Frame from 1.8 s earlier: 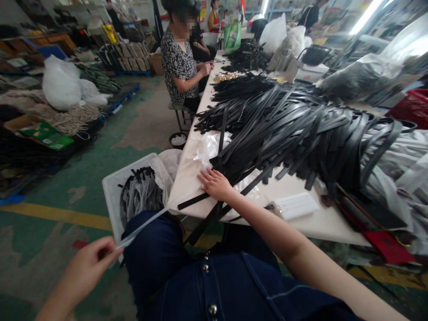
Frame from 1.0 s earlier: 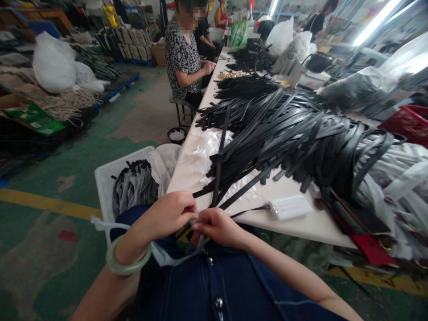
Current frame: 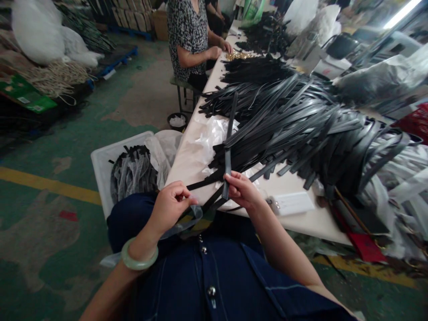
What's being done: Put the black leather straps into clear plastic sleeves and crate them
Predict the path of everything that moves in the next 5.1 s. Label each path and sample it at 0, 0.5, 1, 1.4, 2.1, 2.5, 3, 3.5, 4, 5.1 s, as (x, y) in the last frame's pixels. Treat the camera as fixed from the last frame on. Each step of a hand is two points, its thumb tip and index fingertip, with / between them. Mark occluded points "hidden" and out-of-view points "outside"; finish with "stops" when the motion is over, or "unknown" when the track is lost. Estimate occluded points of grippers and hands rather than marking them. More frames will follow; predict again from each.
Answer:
clear plastic sleeve: (174, 230) (175, 240) (176, 239) (173, 244) (169, 251) (133, 242) (183, 208) (217, 226) hidden (234, 206)
black leather strap: (228, 156) (240, 160) (243, 164) (230, 167) (223, 177) (223, 183) (225, 175) (266, 202) (275, 217) (346, 169)
left hand: (198, 197)/(191, 203) (201, 200)/(196, 205) (202, 198)/(195, 204) (204, 202)/(202, 208) (194, 207)/(190, 217) (194, 210)/(187, 222) (193, 216)/(190, 207) (221, 229)/(219, 229) unknown
right hand: (222, 175)/(226, 184) (208, 187)/(214, 190) (210, 190)/(213, 192) (211, 185)/(202, 182) (198, 205)/(189, 204) (196, 219)/(186, 215) (207, 189)/(198, 192) (232, 203)/(223, 199) (243, 218)/(230, 205) (330, 169)/(308, 175)

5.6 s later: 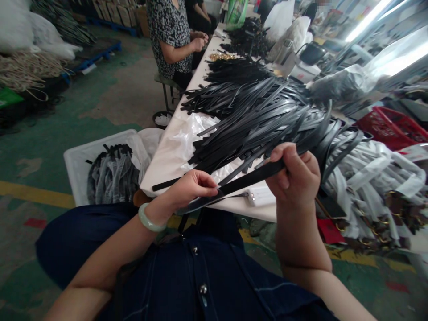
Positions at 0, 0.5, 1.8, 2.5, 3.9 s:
clear plastic sleeve: (197, 204) (198, 198) (180, 201) (184, 199) (164, 212)
black leather strap: (267, 170) (260, 159) (224, 168) (218, 176) (181, 202)
left hand: (220, 194)/(218, 191) (215, 186)/(213, 184) (196, 187)/(195, 186) (196, 184)/(194, 187) (165, 213)/(166, 223)
right hand: (294, 145)/(271, 159) (266, 147)/(259, 151) (200, 178)/(202, 179) (219, 168)/(213, 161) (196, 190)/(203, 193)

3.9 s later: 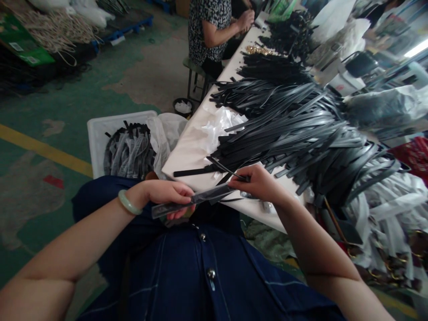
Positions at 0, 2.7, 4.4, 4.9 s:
clear plastic sleeve: (194, 200) (104, 162) hidden hidden
black leather strap: (211, 193) (104, 158) hidden hidden
clear plastic sleeve: hidden hidden (120, 156) (211, 176)
left hand: (196, 202)/(193, 211) (93, 206)/(93, 213) (160, 192)/(158, 165) (202, 177)/(199, 165)

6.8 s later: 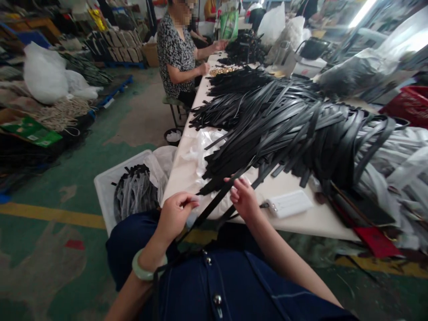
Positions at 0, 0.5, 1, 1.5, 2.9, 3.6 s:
clear plastic sleeve: (191, 217) (195, 224) (200, 221) (192, 223) (192, 231) (199, 224)
black leather strap: (215, 202) (223, 192) (228, 181) (240, 185) (216, 198) (224, 195)
left hand: (197, 202)/(198, 202) (203, 221)/(207, 208) (207, 214)/(204, 217) (197, 214)/(198, 218) (201, 213)/(202, 218) (207, 212)/(207, 217)
right hand: (228, 185)/(229, 185) (233, 172)/(232, 176) (215, 191)/(212, 193) (225, 193)/(221, 192) (214, 194)/(206, 194) (222, 194)/(212, 187)

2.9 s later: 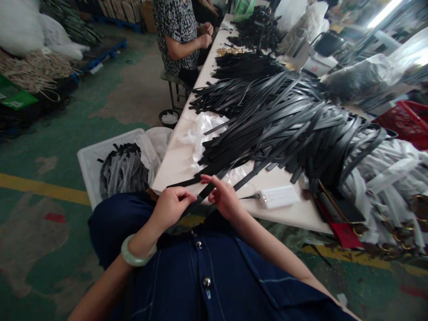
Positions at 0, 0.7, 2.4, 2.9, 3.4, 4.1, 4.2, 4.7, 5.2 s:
clear plastic sleeve: (184, 214) (193, 207) (176, 207) (176, 199) (171, 195) (121, 219) (103, 216) (83, 219) hidden
black leather strap: (213, 184) (223, 181) (186, 199) (185, 199) (176, 194) (123, 216) (106, 210) (86, 215) hidden
left hand: (196, 197)/(196, 202) (202, 196)/(202, 201) (169, 217)/(170, 227) (179, 208)/(183, 209) (163, 207)/(167, 201) (116, 231)/(120, 232) (93, 237)/(98, 242) (67, 260)/(76, 270) (65, 208)/(74, 212)
right hand: (211, 179)/(202, 178) (221, 180)/(211, 172) (196, 199)/(203, 202) (198, 196)/(200, 201) (189, 196)/(184, 198) (116, 219)/(126, 216) (105, 215)/(115, 212) (101, 161)/(95, 176) (119, 155)/(121, 152)

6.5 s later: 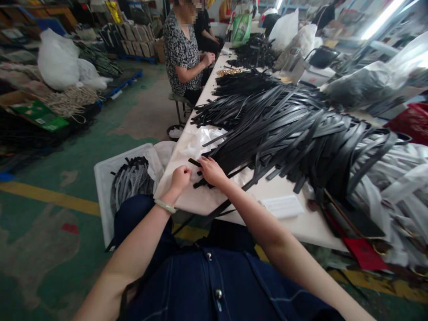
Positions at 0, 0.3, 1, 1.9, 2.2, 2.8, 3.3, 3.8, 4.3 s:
clear plastic sleeve: (194, 176) (175, 184) hidden (169, 205) (164, 208) (156, 212) (123, 223) (79, 218) (90, 207)
black leather strap: hidden hidden (197, 167) (192, 189) (185, 198) (181, 206) (186, 203) stops
left hand: (191, 171)/(189, 176) (159, 195)/(155, 198) unknown
right hand: (201, 168)/(198, 163) (201, 169)/(197, 163) (197, 172)/(193, 171) (190, 192)/(190, 198) (188, 198)/(196, 205) (186, 206)/(196, 209) (194, 205)/(197, 206) (192, 201)/(197, 198) (187, 202)/(195, 200)

